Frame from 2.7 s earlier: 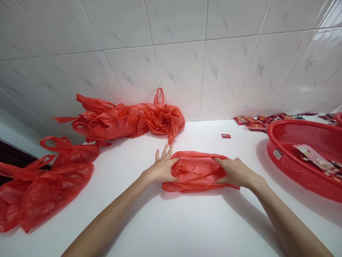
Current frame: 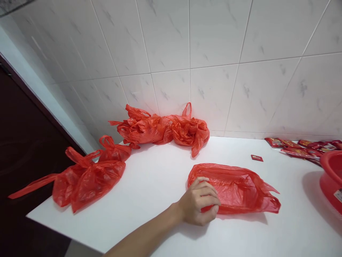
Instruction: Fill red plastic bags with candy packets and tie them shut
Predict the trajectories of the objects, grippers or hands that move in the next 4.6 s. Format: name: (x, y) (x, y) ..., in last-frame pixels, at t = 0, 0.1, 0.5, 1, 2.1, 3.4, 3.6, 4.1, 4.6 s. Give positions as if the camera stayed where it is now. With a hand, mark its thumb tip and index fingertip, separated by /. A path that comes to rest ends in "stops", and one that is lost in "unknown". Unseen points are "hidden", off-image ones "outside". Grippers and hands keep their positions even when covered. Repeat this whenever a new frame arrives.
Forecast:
red plastic bag: (232, 189) (233, 189) (232, 189) (228, 190) (219, 186) (219, 185) stops
handful of red candy packets: hidden hidden hidden hidden (216, 187) (219, 185) (219, 185) (217, 181) (217, 179)
left hand: (216, 206)/(219, 209) (216, 205)/(219, 208) (214, 199)/(217, 200) (202, 188)/(207, 180) (200, 181)/(208, 177) (206, 181)/(212, 180) (208, 187)/(213, 186) (222, 209)/(225, 196) (211, 181)/(214, 175)

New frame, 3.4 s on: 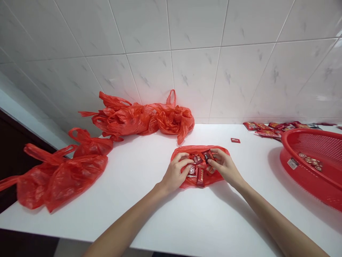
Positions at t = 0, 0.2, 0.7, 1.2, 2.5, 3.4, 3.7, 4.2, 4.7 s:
left hand: (189, 164)/(194, 163) (191, 170)/(196, 168) (203, 187)/(206, 175) (193, 164)/(197, 159) (192, 173)/(196, 167) (193, 171)/(191, 162) (192, 172)/(193, 162) (190, 169)/(192, 155) (197, 172)/(196, 160)
right hand: (207, 159)/(207, 154) (207, 159)/(207, 154) (207, 159)/(207, 154) (209, 161)/(205, 154) (210, 164)/(205, 160) (211, 170)/(206, 158) (208, 170)/(203, 159) (208, 168)/(204, 158) (204, 165)/(205, 160)

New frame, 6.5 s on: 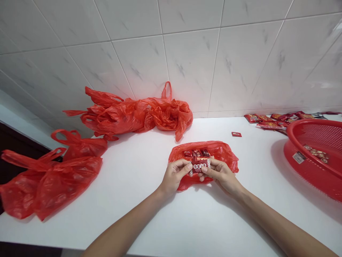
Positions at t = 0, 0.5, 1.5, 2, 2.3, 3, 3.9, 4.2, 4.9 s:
red plastic bag: (203, 163) (203, 163) (202, 164) (203, 164) (203, 165) (202, 165) (204, 158) (203, 153) (209, 164)
handful of red candy packets: (199, 162) (199, 161) (202, 160) (202, 160) (202, 160) (202, 160) (200, 159) (202, 155) (205, 168)
left hand: (195, 164)/(192, 173) (191, 167)/(195, 166) (183, 164)/(184, 154) (184, 168)/(184, 155) (180, 174)/(175, 159) (170, 177)/(179, 162) (168, 146)/(165, 148) (164, 117)/(160, 112) (212, 129)/(212, 113)
right hand: (202, 169)/(199, 168) (204, 169)/(206, 164) (223, 154)/(221, 148) (222, 161)/(224, 145) (229, 164)/(227, 153) (225, 170)/(221, 154) (239, 127)/(237, 132) (252, 98)/(251, 107) (244, 116)/(241, 101)

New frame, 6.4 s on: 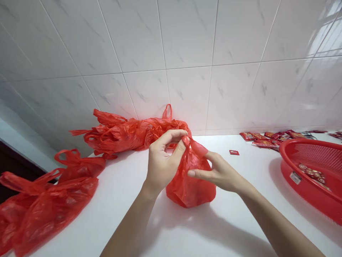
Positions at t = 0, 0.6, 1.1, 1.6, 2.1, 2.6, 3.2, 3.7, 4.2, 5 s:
red plastic bag: (191, 178) (200, 173) (204, 173) (197, 180) (202, 189) (197, 187) (194, 176) (194, 176) (194, 170) (191, 160)
left hand: (188, 139)/(188, 136) (173, 138)/(170, 126) (173, 148)/(167, 132) (191, 156)/(194, 159) (197, 153)/(193, 160) (196, 149)/(186, 165) (192, 138)/(195, 147) (195, 139)/(196, 151) (193, 144)/(192, 146) (180, 143)/(177, 141)
right hand: (190, 170)/(184, 156) (220, 130)/(215, 142) (224, 128)/(220, 139) (207, 144)/(216, 154) (197, 168)/(208, 171) (203, 162)/(202, 169) (203, 154)/(199, 147) (206, 149)/(204, 151) (215, 144)/(217, 147) (223, 141)/(226, 144)

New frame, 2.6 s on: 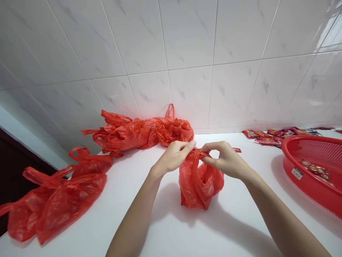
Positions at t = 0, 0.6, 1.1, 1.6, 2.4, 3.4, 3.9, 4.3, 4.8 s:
red plastic bag: (199, 182) (196, 172) (197, 171) (196, 166) (194, 156) (190, 155) (186, 175) (181, 167) (108, 168)
left hand: (198, 145)/(189, 160) (194, 135)/(197, 144) (197, 136)/(198, 148) (195, 140)/(194, 143) (183, 140)/(180, 139) (197, 138)/(195, 138) (191, 134)/(188, 131) (168, 126)/(164, 124) (91, 140)/(90, 139)
right hand: (205, 158)/(204, 164) (205, 150)/(201, 143) (207, 144)/(205, 147) (216, 139)/(217, 143) (223, 137)/(227, 140) (189, 160)/(188, 135) (189, 180)/(192, 180) (192, 183)/(186, 172) (231, 187)/(223, 182)

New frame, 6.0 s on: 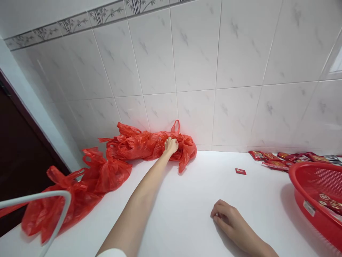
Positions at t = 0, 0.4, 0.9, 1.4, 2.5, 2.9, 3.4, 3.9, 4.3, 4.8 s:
red plastic bag: (176, 146) (169, 142) (199, 188) (203, 185) (209, 200) (212, 195) (212, 189) (210, 185) (216, 196) (210, 206)
left hand: (179, 142)/(178, 140) (164, 128)/(163, 130) (199, 161)/(200, 170) (177, 151)/(178, 152) (197, 205)/(198, 211) (193, 195)/(198, 190) (188, 183)/(196, 175) (202, 196)/(205, 203) (189, 194)/(191, 200) (186, 222)/(191, 208)
right hand: (217, 216)/(213, 223) (216, 219)/(213, 225) (210, 214)/(203, 196) (217, 202)/(217, 202) (226, 198)/(216, 196) (218, 200)/(216, 206) (227, 203)/(224, 198) (221, 203)/(208, 192) (234, 210)/(228, 188) (222, 211)/(210, 205)

